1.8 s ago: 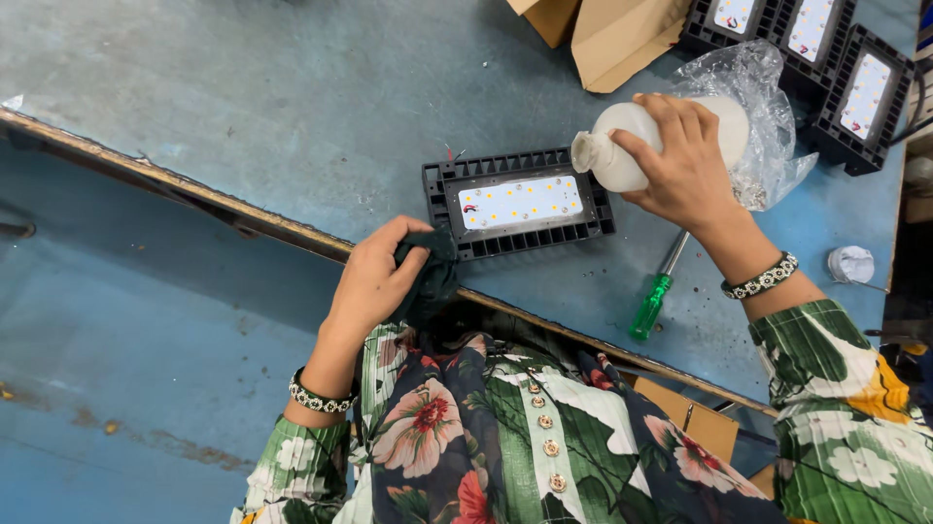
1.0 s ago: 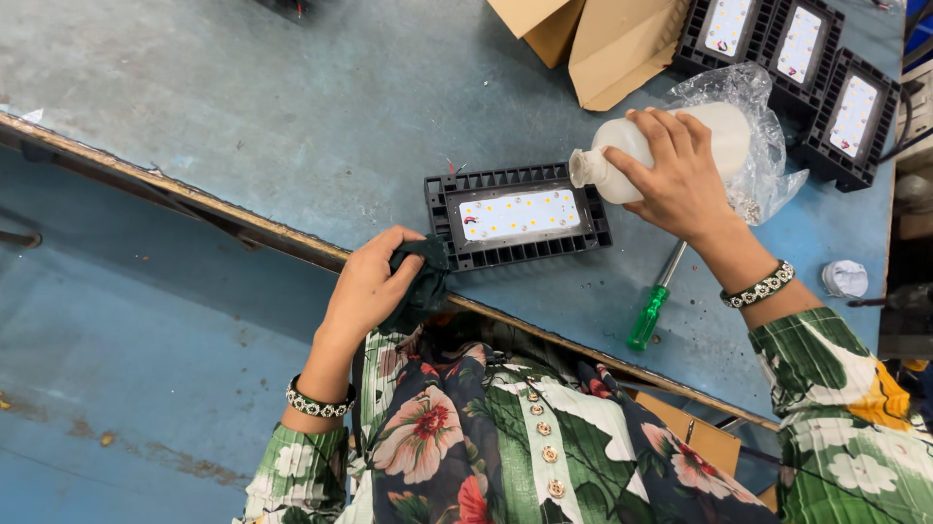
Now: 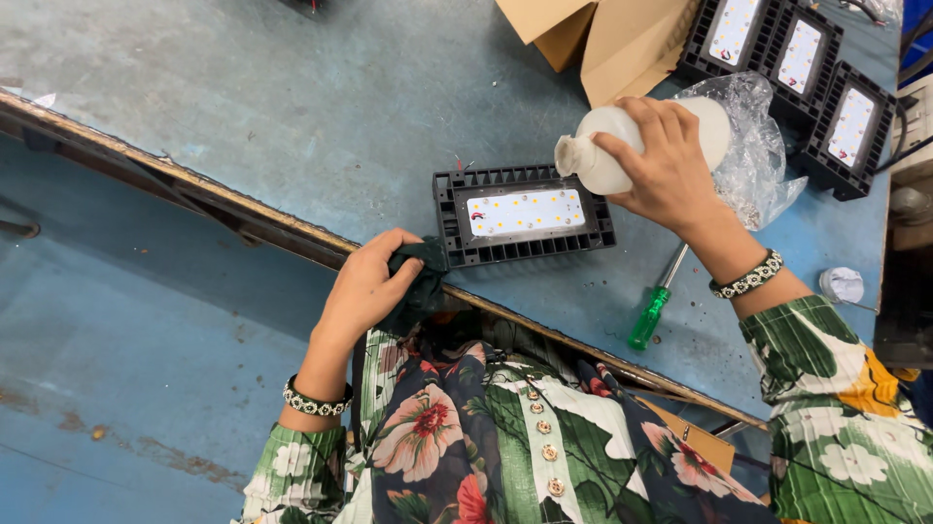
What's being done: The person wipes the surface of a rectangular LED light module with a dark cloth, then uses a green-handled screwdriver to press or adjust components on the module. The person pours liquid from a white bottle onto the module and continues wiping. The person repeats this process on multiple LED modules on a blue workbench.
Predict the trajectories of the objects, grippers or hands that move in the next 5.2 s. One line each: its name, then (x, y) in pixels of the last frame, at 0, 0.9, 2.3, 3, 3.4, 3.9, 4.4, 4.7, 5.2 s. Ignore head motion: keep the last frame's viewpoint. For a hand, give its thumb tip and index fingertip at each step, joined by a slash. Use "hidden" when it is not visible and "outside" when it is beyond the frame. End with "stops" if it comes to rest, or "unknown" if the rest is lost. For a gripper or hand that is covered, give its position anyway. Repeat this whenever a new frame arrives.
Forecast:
white plastic bottle: (646, 146) (681, 153) stops
dark green cloth: (420, 282) (438, 198) (434, 193) (399, 204) (425, 198) (385, 196) (430, 197) (415, 204) (414, 200)
black rectangular LED module: (525, 213) (525, 213) (505, 226) (496, 223) (500, 222) (490, 226) (496, 224) (490, 227) (487, 225)
left hand: (417, 260)/(418, 245) (570, 180)/(579, 172) (528, 207)/(553, 195) (488, 210)/(512, 196) (515, 197)/(541, 193) (411, 221)/(438, 210) (540, 198)/(553, 190) (487, 208)/(512, 199) (490, 198)/(520, 185)
right hand: (605, 187)/(595, 135) (675, 183)/(746, 162) (581, 247)/(592, 216) (576, 244)/(588, 214) (572, 244)/(584, 214) (575, 238)/(585, 211) (574, 239)/(584, 212) (572, 240)/(582, 212) (583, 231)/(581, 212)

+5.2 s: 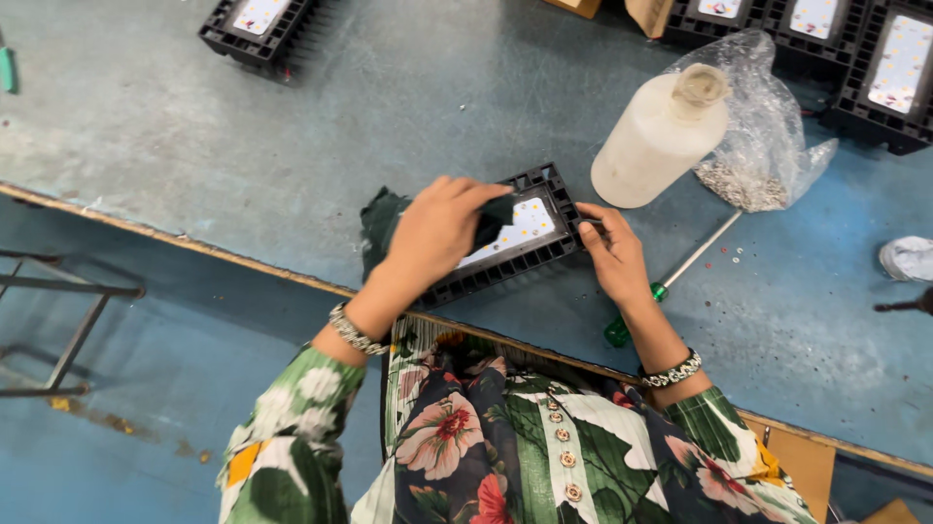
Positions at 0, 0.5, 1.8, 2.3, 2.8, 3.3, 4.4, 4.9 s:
dark green cloth: (401, 226) (430, 235) (425, 221) (427, 228) (426, 234) (363, 251) (429, 240) (388, 247)
left hand: (472, 211)/(499, 193) (536, 242)/(548, 236) (536, 220)/(548, 214) (541, 227)/(551, 223) (523, 256)/(536, 248) (443, 293)/(448, 274) (548, 241)/(555, 232) (445, 280)/(461, 273)

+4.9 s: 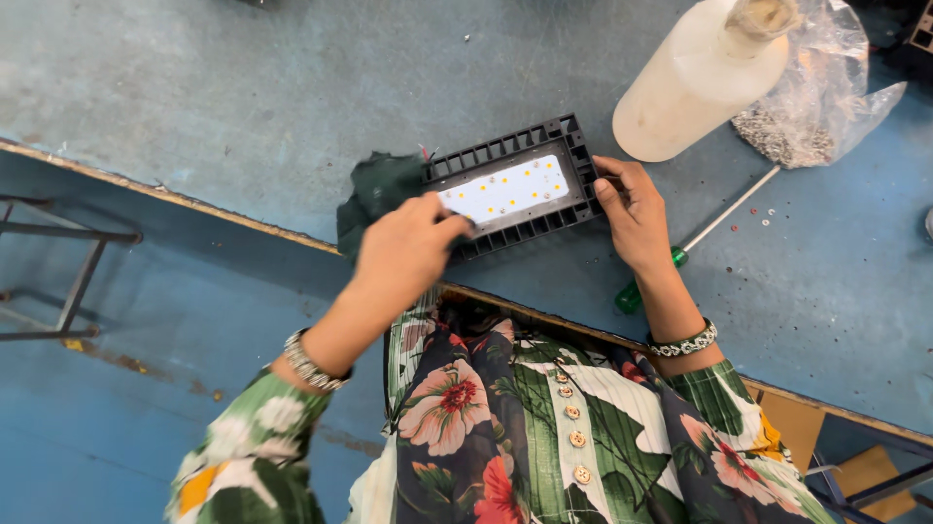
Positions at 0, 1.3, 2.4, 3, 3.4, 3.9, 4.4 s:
dark green cloth: (385, 199) (363, 209) (388, 224) (386, 217) (419, 208) (437, 225) (434, 223)
black rectangular LED module: (503, 191) (479, 195) (454, 190) stops
green-handled screwdriver: (698, 237) (698, 237) (697, 242) (733, 269) (656, 235) (667, 226) (655, 215)
left hand: (448, 238)/(465, 232) (447, 254)/(449, 227) (395, 190)/(393, 187) (502, 278)/(499, 238) (475, 263)/(466, 214) (476, 264)/(436, 183) (479, 264)/(428, 175)
right hand: (598, 180)/(597, 159) (598, 177)/(597, 157) (619, 300)/(645, 266) (883, 370)/(824, 322) (803, 288)/(687, 250) (814, 234)/(721, 241) (771, 185)/(705, 227)

